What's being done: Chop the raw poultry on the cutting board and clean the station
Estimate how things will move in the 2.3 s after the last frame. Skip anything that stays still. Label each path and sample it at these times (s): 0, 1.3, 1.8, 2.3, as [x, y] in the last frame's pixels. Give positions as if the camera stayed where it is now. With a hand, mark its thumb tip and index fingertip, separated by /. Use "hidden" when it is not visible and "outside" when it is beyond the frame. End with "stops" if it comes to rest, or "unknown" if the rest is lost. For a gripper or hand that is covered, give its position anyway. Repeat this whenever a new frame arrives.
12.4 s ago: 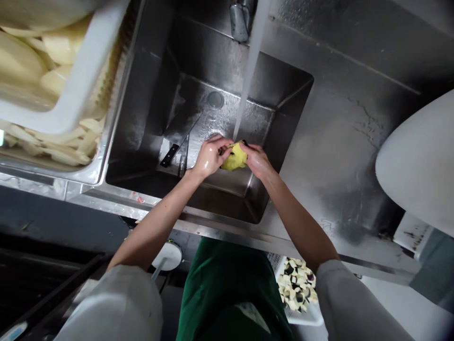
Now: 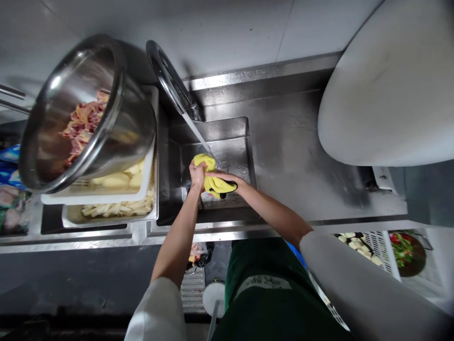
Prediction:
yellow cleaning cloth: [214, 179] [218, 186] [220, 156] [217, 185]
right hand: [207, 171]/[205, 177] [214, 177]/[218, 175] [212, 164]/[216, 168] [205, 178]/[213, 185]

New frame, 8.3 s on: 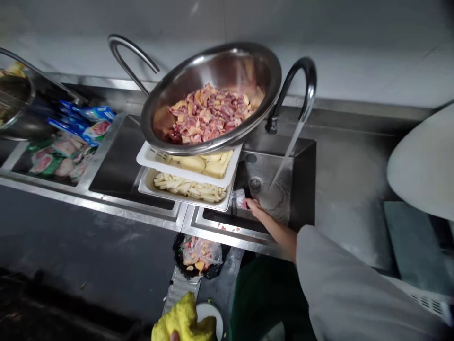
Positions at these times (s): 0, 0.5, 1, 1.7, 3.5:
yellow cleaning cloth: hidden [220, 270] [285, 173] [252, 174] [250, 259]
black-handled knife: [240, 200] [276, 172] [288, 177] [311, 186] hidden
right hand: [241, 198]/[245, 198] [297, 192]/[295, 184] unknown

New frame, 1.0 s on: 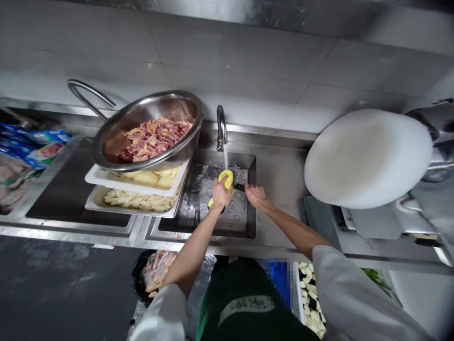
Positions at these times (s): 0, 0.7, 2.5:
yellow cleaning cloth: [224, 182] [199, 185] [185, 252]
black-handled knife: [232, 185] [244, 191] hidden
left hand: [230, 185]/[228, 177] [202, 182]/[198, 177] [182, 252]/[180, 243]

